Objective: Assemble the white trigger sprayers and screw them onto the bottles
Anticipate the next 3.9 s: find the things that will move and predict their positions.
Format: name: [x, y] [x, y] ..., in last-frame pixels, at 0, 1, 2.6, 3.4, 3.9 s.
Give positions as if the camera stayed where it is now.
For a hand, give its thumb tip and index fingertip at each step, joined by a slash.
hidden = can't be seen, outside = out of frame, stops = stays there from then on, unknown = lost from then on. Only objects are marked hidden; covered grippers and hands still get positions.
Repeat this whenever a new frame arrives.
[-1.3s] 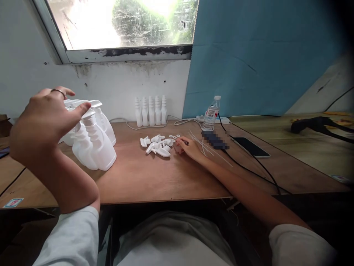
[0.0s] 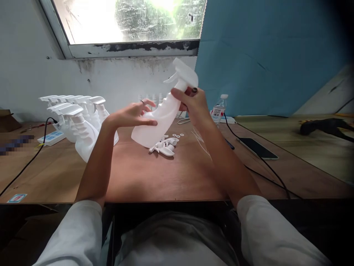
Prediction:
white plastic spray bottle: [155, 124] [146, 135] [136, 109] stops
white trigger sprayer with dip tube: [184, 75] [199, 82] [340, 40] [302, 52] [184, 127]
thin metal pick tool: [193, 91] [203, 92] [300, 75] [268, 87] [193, 122]
left hand: [155, 122]/[156, 108] [147, 130]/[154, 126] [137, 116]/[134, 113] [136, 128]/[134, 123] [153, 138]/[153, 137]
right hand: [171, 90]/[176, 94] [185, 101]/[184, 94] [318, 45]/[338, 42] [267, 60]/[295, 50] [185, 141]/[181, 128]

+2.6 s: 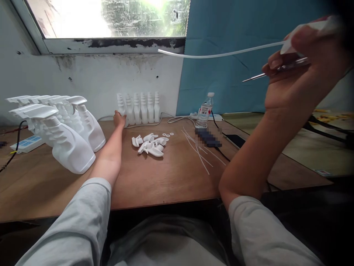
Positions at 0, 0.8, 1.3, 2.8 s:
white trigger sprayer with dip tube: [310, 35] [276, 47] [169, 127] [151, 155]
thin metal pick tool: [275, 71] [246, 83] [178, 121] [161, 160]
left hand: [125, 116]/[121, 113] [125, 129]/[122, 123] [140, 139]/[140, 137] [157, 149]/[156, 151]
right hand: [290, 40]/[308, 37] [245, 55]/[270, 46] [171, 141]/[167, 127] [153, 161]/[159, 163]

